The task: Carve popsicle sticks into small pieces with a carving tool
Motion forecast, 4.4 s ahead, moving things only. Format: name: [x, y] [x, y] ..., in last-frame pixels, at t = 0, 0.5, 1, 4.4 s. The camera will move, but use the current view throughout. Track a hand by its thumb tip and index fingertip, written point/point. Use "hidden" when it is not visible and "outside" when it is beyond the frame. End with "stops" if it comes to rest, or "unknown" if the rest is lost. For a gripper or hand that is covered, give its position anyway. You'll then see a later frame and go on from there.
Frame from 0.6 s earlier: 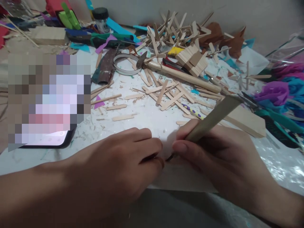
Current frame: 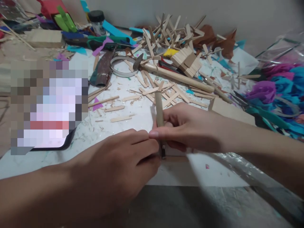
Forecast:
wooden-handled carving tool: [160, 123] [153, 123] [259, 171] [219, 172]
left hand: [151, 159]/[154, 169] [148, 163]/[157, 166] [158, 175]/[163, 175] [148, 151]/[155, 168]
right hand: [143, 137]/[178, 149] [138, 143]/[181, 146] [216, 166]/[200, 150] [207, 171]/[183, 157]

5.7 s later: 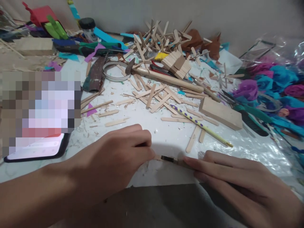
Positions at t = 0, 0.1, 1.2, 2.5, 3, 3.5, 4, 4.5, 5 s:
wooden-handled carving tool: [212, 171] [213, 171] [211, 169] [214, 172] [213, 171] [213, 171] [223, 175] [210, 158] [203, 159]
notched wooden popsicle stick: [161, 158] [160, 158] [160, 158] [161, 158] [159, 158] [159, 158] [163, 162] [164, 179] [163, 178]
left hand: [147, 150]/[146, 171] [146, 149]/[148, 167] [139, 154]/[150, 166] [145, 153]/[145, 168] [146, 151]/[150, 167] [147, 150]/[148, 164] [150, 151]/[144, 164] [153, 159]/[148, 167] [153, 161]/[140, 172]

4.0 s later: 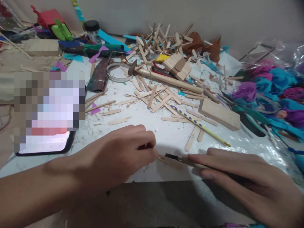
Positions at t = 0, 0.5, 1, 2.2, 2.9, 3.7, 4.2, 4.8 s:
wooden-handled carving tool: [219, 172] [207, 156] [201, 157] [199, 158] [199, 156] [190, 143] stops
notched wooden popsicle stick: [163, 160] [164, 175] [162, 174] stops
left hand: [151, 148]/[145, 162] [154, 157]/[149, 164] [153, 158]/[141, 168] [149, 157]/[148, 163] [144, 155]/[149, 161] [149, 155]/[151, 165] [152, 155]/[148, 160] [145, 150]/[148, 161]
right hand: [203, 171]/[186, 158] [197, 167]/[183, 167] [194, 169]/[183, 169] [192, 167]/[177, 169] [191, 168]/[174, 167] [184, 153]/[178, 167] [183, 154]/[181, 165] [182, 153]/[177, 165]

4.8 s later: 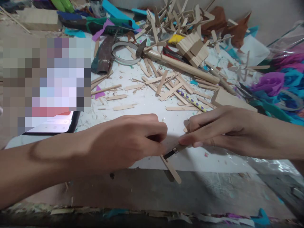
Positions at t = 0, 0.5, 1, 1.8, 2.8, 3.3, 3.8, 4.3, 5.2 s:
wooden-handled carving tool: [202, 134] [210, 147] [220, 163] [221, 178] [224, 180] [227, 181] [225, 178] [227, 179] [220, 178]
notched wooden popsicle stick: [168, 164] [168, 165] [171, 163] [169, 158] [168, 159] stops
left hand: [151, 139]/[153, 150] [154, 146]/[156, 154] [159, 145]/[153, 156] [153, 149]/[154, 166] [148, 151]/[149, 168] [146, 150]/[148, 165] [149, 148]/[153, 163] [149, 150]/[153, 163] [148, 150]/[157, 163]

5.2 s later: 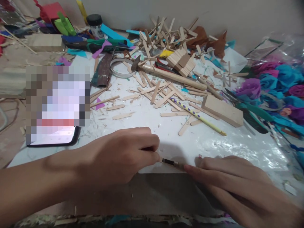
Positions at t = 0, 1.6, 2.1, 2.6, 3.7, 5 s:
wooden-handled carving tool: [211, 177] hidden hidden [212, 168] hidden [206, 133]
notched wooden popsicle stick: [164, 161] [167, 162] [165, 164] [167, 164] [162, 154] [162, 154]
left hand: [146, 155]/[155, 168] [153, 159]/[154, 166] [151, 158]/[146, 170] [144, 157]/[148, 169] [156, 148]/[152, 160] [152, 146]/[149, 161]

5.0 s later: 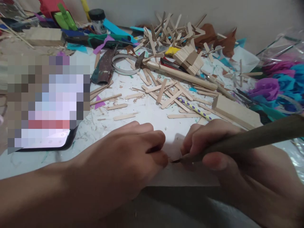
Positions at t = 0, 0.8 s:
notched wooden popsicle stick: [171, 163] [183, 206]
left hand: [159, 153]/[156, 170] [177, 210]/[166, 223]

